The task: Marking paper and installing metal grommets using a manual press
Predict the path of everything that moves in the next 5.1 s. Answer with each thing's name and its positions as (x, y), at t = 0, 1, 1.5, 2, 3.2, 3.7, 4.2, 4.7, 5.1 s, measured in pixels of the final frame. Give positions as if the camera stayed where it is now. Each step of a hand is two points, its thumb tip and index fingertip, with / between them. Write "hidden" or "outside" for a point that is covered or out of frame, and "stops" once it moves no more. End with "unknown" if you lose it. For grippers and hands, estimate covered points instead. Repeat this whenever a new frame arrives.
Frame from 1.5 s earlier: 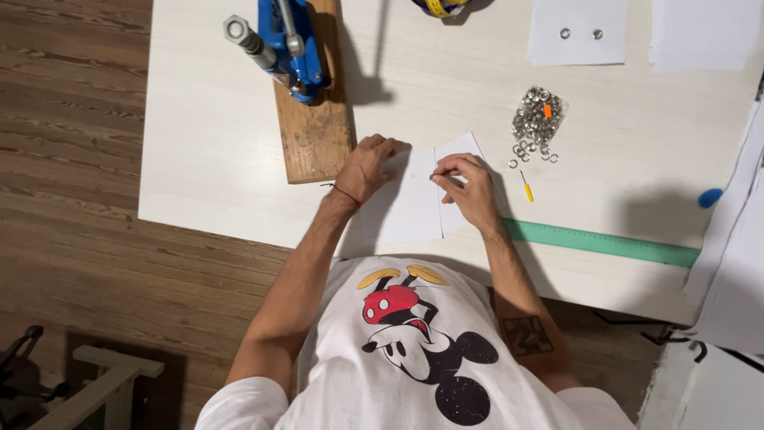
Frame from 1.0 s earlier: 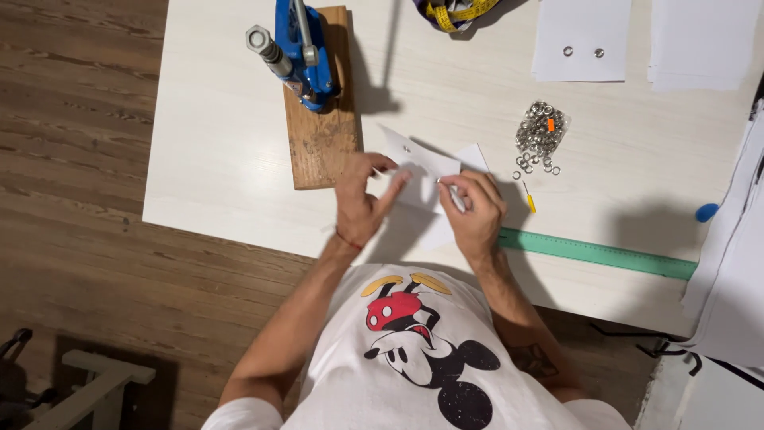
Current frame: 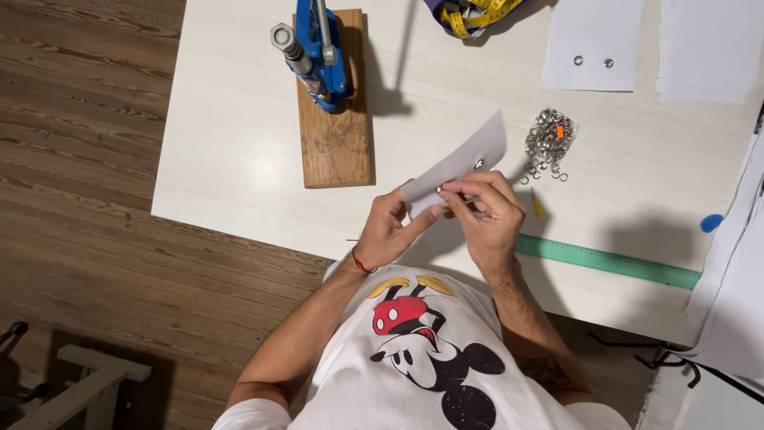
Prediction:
white sheet with metal grommets: (456, 165) (489, 258) (482, 265) (484, 264) (400, 164) (371, 194) (344, 194) (331, 146) (329, 122)
silver metal grommet: (439, 189) (479, 275) (472, 281) (472, 276) (387, 191) (379, 192) (348, 181) (332, 125) (327, 94)
left hand: (439, 213)/(442, 188) (467, 286)/(473, 287) (470, 286)/(462, 291) (468, 283)/(462, 290) (388, 207)/(388, 202) (361, 202)/(339, 163) (349, 180)/(320, 168) (332, 128)/(317, 122) (318, 97)/(307, 95)
right hand: (443, 189)/(448, 183) (528, 305)/(506, 300) (501, 282)/(483, 294) (508, 282)/(481, 284) (403, 200)/(400, 192) (377, 180)/(372, 181) (355, 170)/(357, 178) (326, 117)/(332, 128) (333, 95)/(334, 88)

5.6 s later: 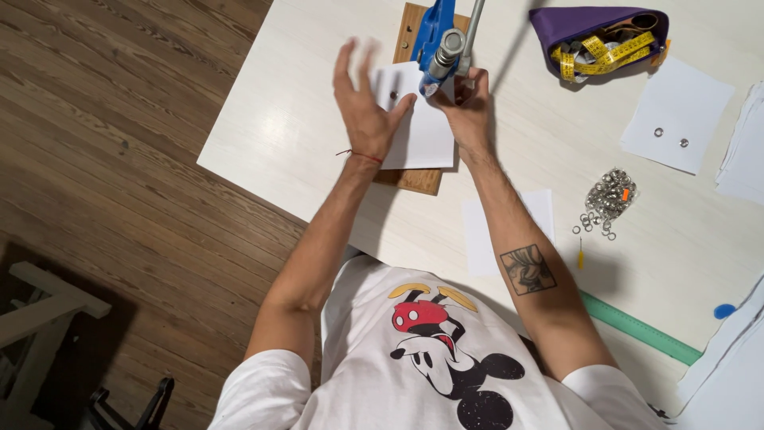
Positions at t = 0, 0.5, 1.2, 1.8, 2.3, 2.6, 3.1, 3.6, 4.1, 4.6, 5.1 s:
white sheet with metal grommets: (418, 123) (431, 128) (435, 130) (435, 131) (435, 128) (435, 127) (433, 128) (434, 127) (433, 130) (420, 131) (418, 134)
silver metal washer ring: hidden hidden hidden hidden (590, 230) (590, 229) (591, 227) (588, 231) (504, 157) (434, 100) (429, 95)
left hand: (419, 92)/(370, 51) (429, 101)/(421, 92) (422, 101)/(416, 95) (422, 98)/(415, 95) (423, 97)/(415, 94) (423, 98)/(415, 94) (421, 99)/(415, 96) (423, 99)/(415, 95) (427, 104)/(421, 98) (425, 102)/(419, 95) (422, 93)/(419, 86)
right hand: (424, 92)/(458, 80) (425, 95)/(456, 77) (603, 236)/(606, 228) (584, 231)/(591, 227) (581, 233)/(588, 231) (581, 235)/(587, 234) (586, 239)/(595, 230) (587, 248)/(584, 241) (511, 155)/(513, 150) (428, 97)/(441, 86) (427, 96)/(434, 85)

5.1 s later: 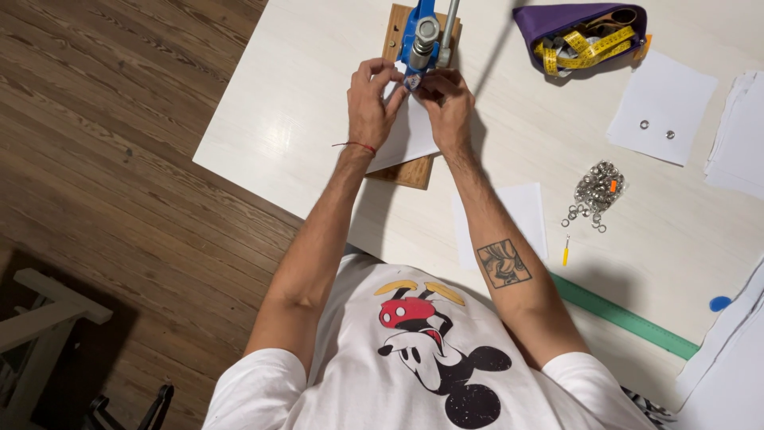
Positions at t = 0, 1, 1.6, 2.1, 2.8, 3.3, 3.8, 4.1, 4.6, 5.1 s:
white sheet with metal grommets: (403, 125) (413, 117) (417, 118) (418, 123) (397, 117) (397, 117) (397, 117) (397, 117) (407, 134) (398, 164)
blue-handled grommet press lever: (452, 18) (452, 18) outside (476, 25) (446, 61) (440, 120) (429, 119) outside (474, 31) (474, 31)
silver metal grommet: hidden hidden hidden hidden hidden hidden hidden (424, 96) (426, 103) (416, 158)
left hand: (407, 85)/(403, 78) (412, 85)/(400, 79) (416, 93)/(403, 84) (417, 98)/(405, 87) (427, 0)/outside (446, 2)/(441, 22) outside/(463, 22) outside (416, 90)/(413, 90) (406, 143)/(409, 136)
right hand: (413, 89)/(419, 78) (430, 91)/(426, 76) outside outside/(459, 7) (477, 54)/(444, 90) (456, 167)/(444, 196) (436, 204)/(431, 204) outside (449, 98)/(460, 88) (432, 155)/(441, 146)

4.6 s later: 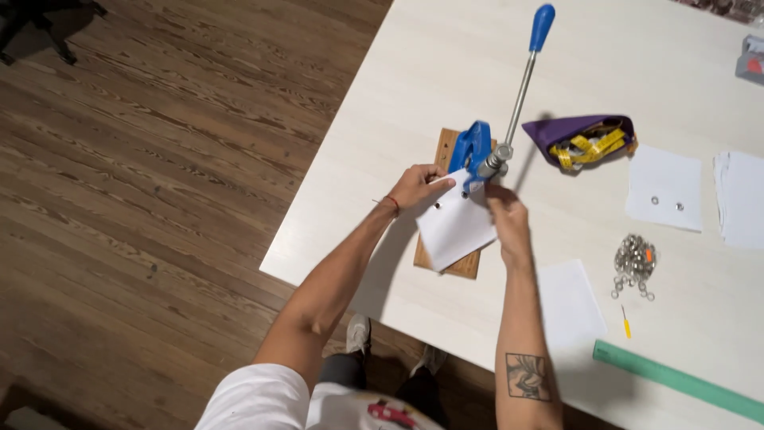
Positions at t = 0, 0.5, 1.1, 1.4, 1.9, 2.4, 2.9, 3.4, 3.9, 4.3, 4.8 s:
white sheet with metal grommets: (457, 222) (474, 247) (463, 278) (467, 282) (456, 281) (517, 271) (684, 236) (682, 172) (686, 173) (695, 161) (701, 164)
silver metal grommet: (466, 195) (481, 242) (475, 298) (478, 299) (465, 299) (522, 301) (685, 260) (683, 191) (689, 190) (695, 186) (702, 182)
left hand: (457, 186)/(452, 185) (472, 229)/(473, 223) (470, 326)/(472, 311) (460, 348)/(461, 313) (436, 308)/(414, 259) (485, 275)/(485, 241) (637, 244)/(650, 190) (635, 222)/(633, 180) (629, 216)/(630, 187) (639, 192)/(636, 183) (631, 191)/(626, 192)
right hand: (488, 189)/(494, 180) (497, 237)/(502, 229) (507, 305)/(494, 299) (478, 328)/(475, 307) (467, 309)/(483, 287) (515, 306)/(526, 282) (680, 251)/(704, 229) (662, 205)/(692, 183) (677, 215)/(702, 185) (675, 202)/(669, 193) (678, 214)/(683, 180)

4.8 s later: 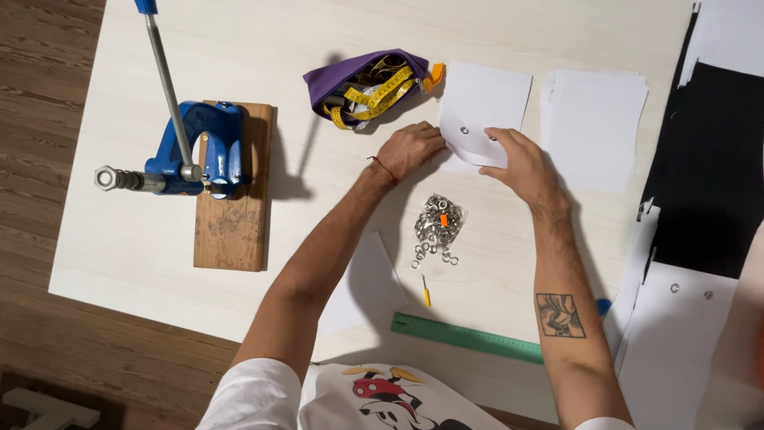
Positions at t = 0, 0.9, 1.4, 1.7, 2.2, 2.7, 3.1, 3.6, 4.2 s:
white sheet with metal grommets: (485, 115) (481, 116) (436, 179) stops
plain white square sheet: (361, 282) (361, 282) (355, 279) (357, 284) (336, 280) (300, 321) (318, 329) (322, 310) (315, 263)
silver metal grommet: (493, 136) (485, 146) (480, 151) stops
left hand: (444, 146)/(440, 148) (325, 241)/(327, 228) (324, 285)/(314, 255) (325, 284)/(316, 260) (304, 275)/(290, 277) (299, 323)/(274, 282) (328, 316)/(325, 308) (346, 276)/(353, 259) (364, 277)/(367, 270)
right hand: (483, 173)/(486, 131) (474, 163)/(475, 129) (415, 243)/(422, 225) (357, 353)/(351, 326) (376, 299)/(396, 273) (331, 307)/(340, 298) (349, 305)/(350, 302) (361, 291)/(363, 288) (355, 308)/(356, 298)

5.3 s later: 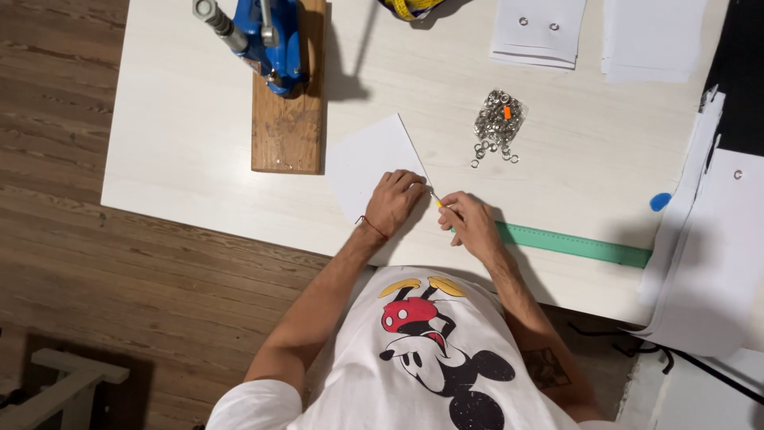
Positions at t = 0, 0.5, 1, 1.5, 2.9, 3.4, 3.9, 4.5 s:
plain white square sheet: (377, 167) (377, 167) (377, 167) (377, 167) (377, 167) (377, 167) (392, 174) (402, 219)
small yellow-handled pointed tool: (438, 202) (428, 201) (424, 207) (424, 211) (566, 162) (582, 175) (588, 182) (588, 182)
left hand: (424, 188)/(423, 187) (419, 185)/(417, 185) (419, 186)/(417, 185) (419, 185)/(416, 184) (515, 187)/(506, 184) (523, 115)/(532, 108) (387, 190)/(382, 158) (382, 183)/(375, 147)
right hand: (442, 209)/(442, 204) (429, 212)/(430, 210) (427, 209)/(420, 212) (425, 212)/(418, 216) (560, 169)/(564, 169) (576, 180)/(590, 184) (452, 178)/(462, 164) (414, 184)/(416, 166)

